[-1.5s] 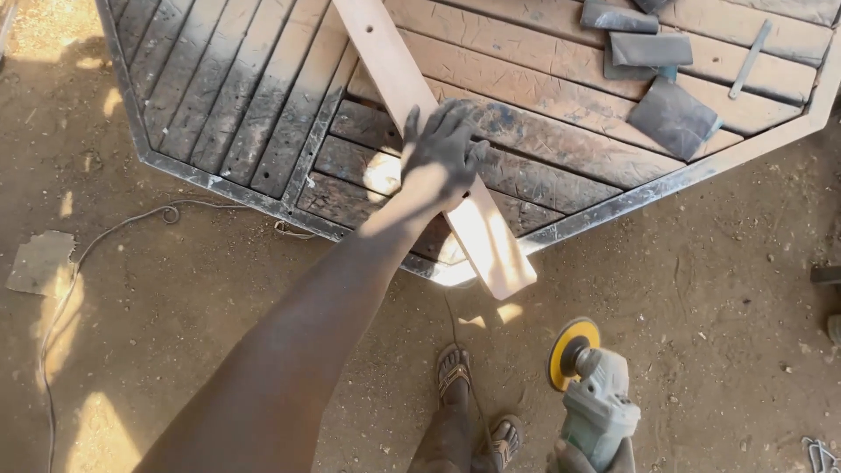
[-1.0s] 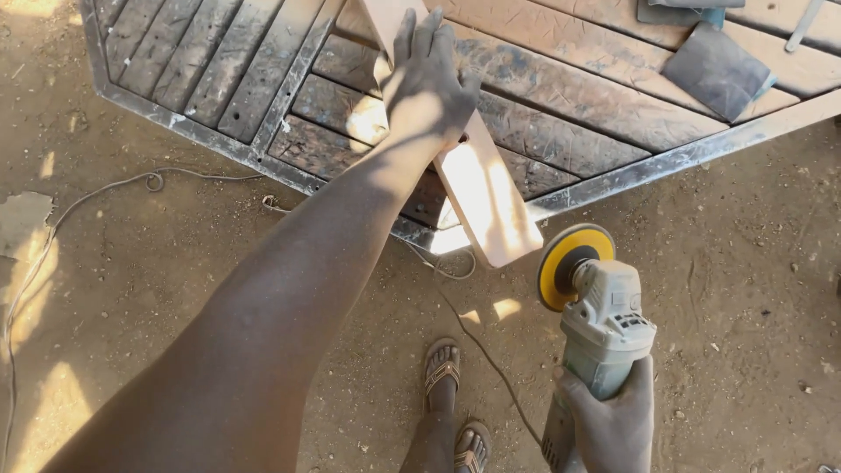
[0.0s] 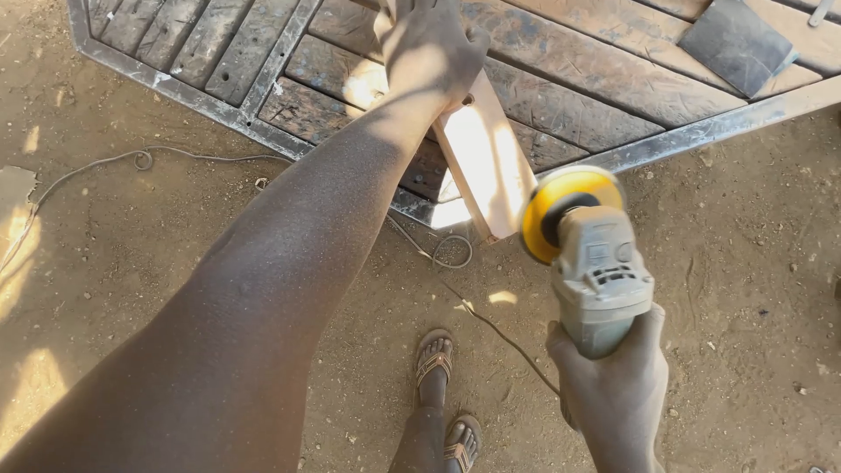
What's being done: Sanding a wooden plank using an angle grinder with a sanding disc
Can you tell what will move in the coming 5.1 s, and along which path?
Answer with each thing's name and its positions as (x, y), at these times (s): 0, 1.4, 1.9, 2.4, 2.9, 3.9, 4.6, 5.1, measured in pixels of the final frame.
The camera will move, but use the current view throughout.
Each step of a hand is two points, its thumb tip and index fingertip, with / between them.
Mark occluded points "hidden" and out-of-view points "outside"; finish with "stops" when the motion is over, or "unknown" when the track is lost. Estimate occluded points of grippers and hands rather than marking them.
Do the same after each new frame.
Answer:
short wooden plank with holes: (467, 131) (468, 125) (471, 126) (469, 125) (469, 126) (469, 120) (467, 118) (464, 113)
angle grinder with yellow sanding disc: (598, 289) (576, 294) (611, 276) (575, 290) (603, 295) (567, 333) (534, 321) (497, 330)
left hand: (478, 29)/(457, 17) (471, 32)/(454, 41) (474, 27)/(456, 45) (467, 26)/(451, 48) (478, 26)/outside (470, 26)/outside stops
right hand: (554, 326)/(614, 331) (548, 349)/(608, 328) (565, 319)/(624, 316) (544, 339)/(608, 320) (563, 350)/(627, 348) (524, 376)/(567, 354) (497, 364)/(539, 348) (474, 381)/(524, 339)

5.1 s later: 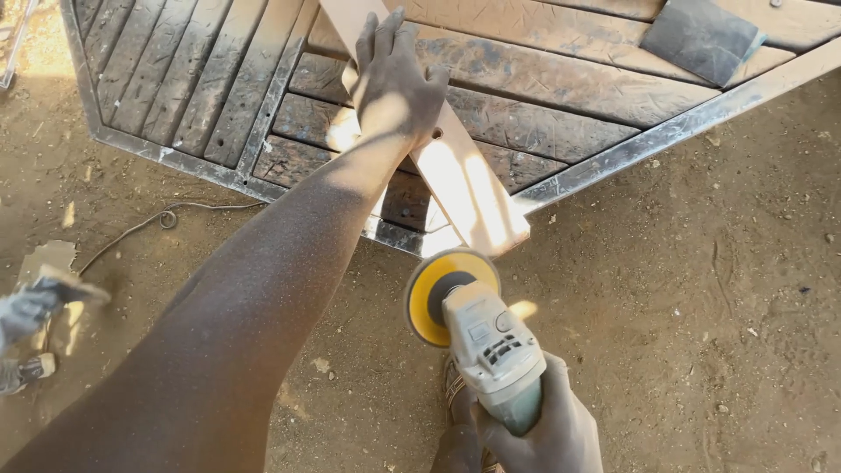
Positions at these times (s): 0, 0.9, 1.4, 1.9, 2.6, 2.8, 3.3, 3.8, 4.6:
short wooden plank with holes: (440, 145) (385, 73) (455, 57) (442, 51) (440, 49) (448, 48) (449, 57) (457, 78) (474, 75)
angle grinder with yellow sanding disc: (495, 355) (596, 379) (621, 385) (548, 329) (539, 329) (571, 308) (633, 318) (643, 402) (541, 317)
left hand: (430, 67)/(410, 30) (449, 127)/(452, 79) (585, 102)/(547, 123) (533, 27)/(504, 60) (533, 27)/(502, 59) (532, 29)/(502, 58) (553, 56)/(520, 88) (579, 180)/(528, 179) (539, 81)/(510, 96)
right hand: (476, 409)/(524, 360) (559, 408)/(600, 371) (573, 411)/(622, 375) (523, 380)/(558, 346) (515, 376)/(557, 337) (527, 359)/(574, 321) (598, 343)/(628, 317) (586, 424)/(628, 385) (500, 364)/(557, 337)

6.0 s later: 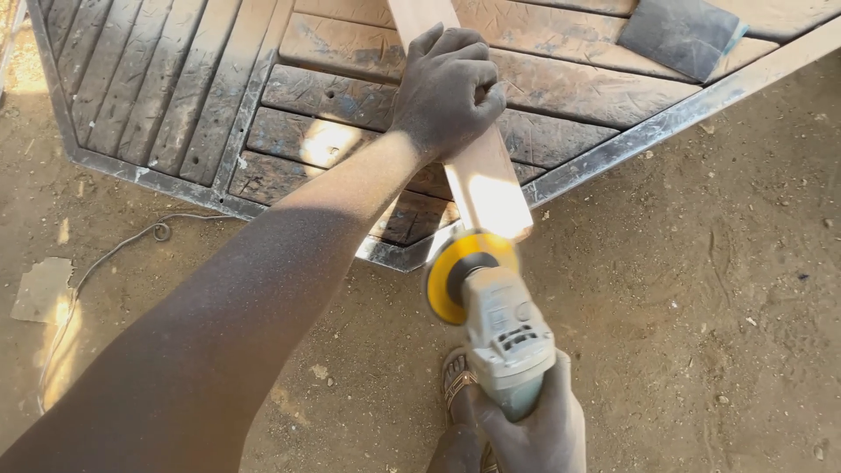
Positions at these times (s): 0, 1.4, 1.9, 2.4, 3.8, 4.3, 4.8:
short wooden plank with holes: (449, 79) (426, 103) (472, 92) (483, 75) (474, 69) (474, 66) (486, 47)
angle grinder with yellow sanding disc: (506, 344) (598, 399) (588, 388) (576, 377) (511, 352) (613, 392) (618, 412)
left hand: (497, 89)/(481, 106) (430, 130)/(470, 110) (484, 172)/(538, 159) (585, 66)/(537, 85) (583, 62)/(535, 80) (582, 75)/(536, 95) (497, 221)/(539, 168)
right hand: (477, 390)/(529, 351) (563, 435)/(606, 390) unknown

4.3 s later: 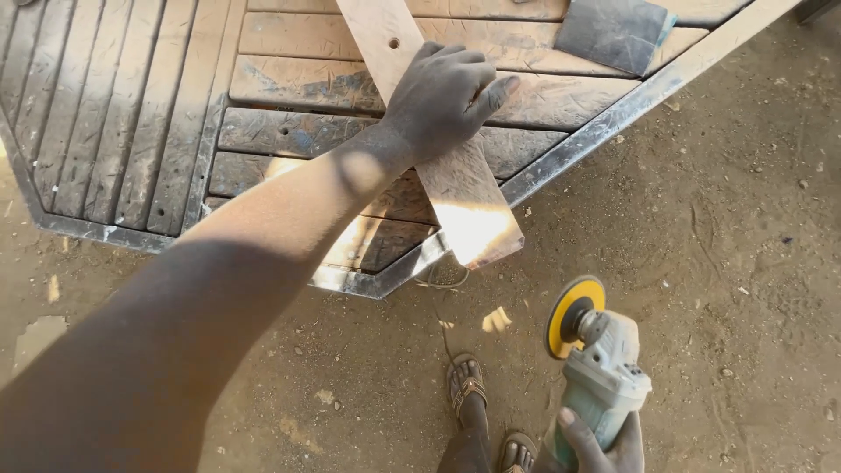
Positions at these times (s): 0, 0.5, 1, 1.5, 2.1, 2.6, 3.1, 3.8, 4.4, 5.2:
short wooden plank with holes: (411, 85) (416, 70) (458, 65) (456, 64) (455, 61) (460, 68) (457, 59) (461, 60) (465, 58) (458, 44)
angle grinder with yellow sanding disc: (601, 388) (610, 406) (589, 381) (516, 345) (510, 349) (507, 351) (510, 358) (520, 347) (540, 332) (581, 385)
left hand: (517, 82)/(479, 105) (455, 237)/(490, 179) (574, 133)/(518, 135) (560, 118)/(508, 123) (560, 119)/(512, 125) (564, 118)/(511, 125) (562, 117)/(513, 123) (560, 115)/(513, 124) (561, 119)/(513, 125) (560, 104)/(529, 118)
right hand: (565, 414)/(605, 375) (578, 436)/(620, 399) (566, 400)/(589, 370) (500, 350)/(518, 328) (494, 352)/(507, 335) (484, 360)/(493, 334) (491, 365)/(502, 339) (499, 353)/(522, 325) (530, 331)/(535, 318) (564, 399)/(554, 390)

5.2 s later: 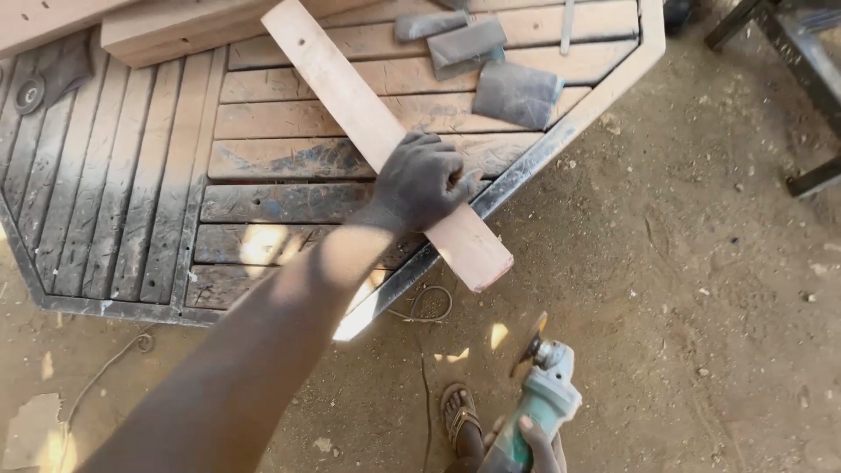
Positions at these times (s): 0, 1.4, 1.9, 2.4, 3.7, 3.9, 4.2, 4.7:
short wooden plank with holes: (385, 145) (379, 132) (309, 193) (83, 91) (263, 202) (269, 200) (292, 191) (311, 186)
angle grinder with yellow sanding disc: (539, 405) (650, 76) (603, 20) (410, 40) (92, 176) (125, 180) (105, 163) (396, 11)
left hand: (475, 175)/(454, 187) (478, 197)/(388, 206) (190, 298)/(212, 277) (119, 206)/(220, 103) (174, 288)/(191, 276) (177, 288)/(191, 274) (175, 265)/(191, 269) (162, 256)/(174, 273)
right hand: (524, 420)/(518, 412) (646, 85)/(623, 126) (592, 24)/(585, 54) (390, 34)/(404, 64) (47, 210)/(118, 186) (84, 213)/(147, 183) (57, 196)/(132, 170) (361, 45)/(395, 42)

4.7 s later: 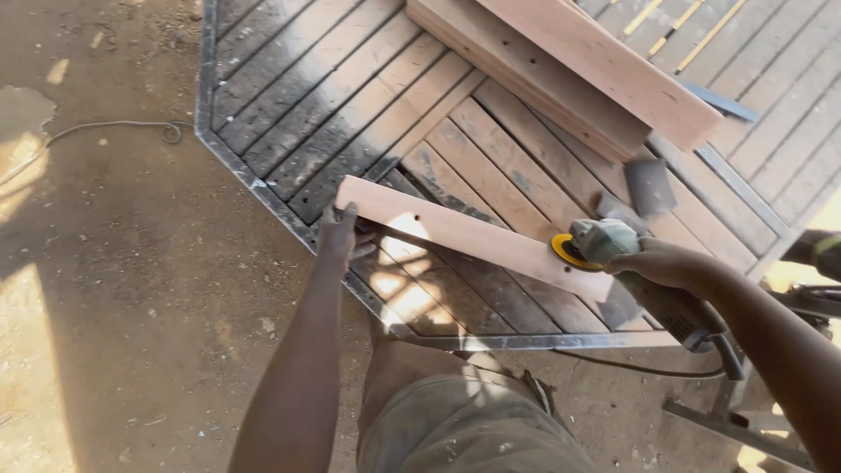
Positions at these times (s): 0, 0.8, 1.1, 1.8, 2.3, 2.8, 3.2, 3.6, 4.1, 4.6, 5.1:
short wooden plank with holes: (473, 238) (477, 239) (475, 235) (474, 237) (473, 242) (461, 278) (462, 276) (456, 277) (456, 271) (450, 273) (466, 277)
angle grinder with yellow sanding disc: (637, 272) (525, 209) (410, 162) (629, 266) (752, 368) (582, 278) (402, 217) (385, 219) (569, 289) (707, 356) (431, 220)
left hand: (352, 204)/(336, 203) (316, 208)/(337, 208) (307, 206)/(339, 204) (376, 211)/(337, 186) (508, 248)/(509, 243) (376, 273)/(353, 261) (336, 258)/(326, 251) (321, 248)/(315, 240) (337, 241)/(319, 235) (335, 247)/(314, 241) (336, 242)/(329, 238)
right hand: (607, 270)/(617, 268) (500, 207)/(508, 207) (387, 160)/(403, 164) (601, 261)/(615, 266) (722, 357)/(737, 363) (567, 285)/(570, 276) (373, 223)/(392, 220) (349, 227)/(383, 216) (532, 297)/(554, 280) (685, 362)/(705, 358) (406, 231)/(426, 228)

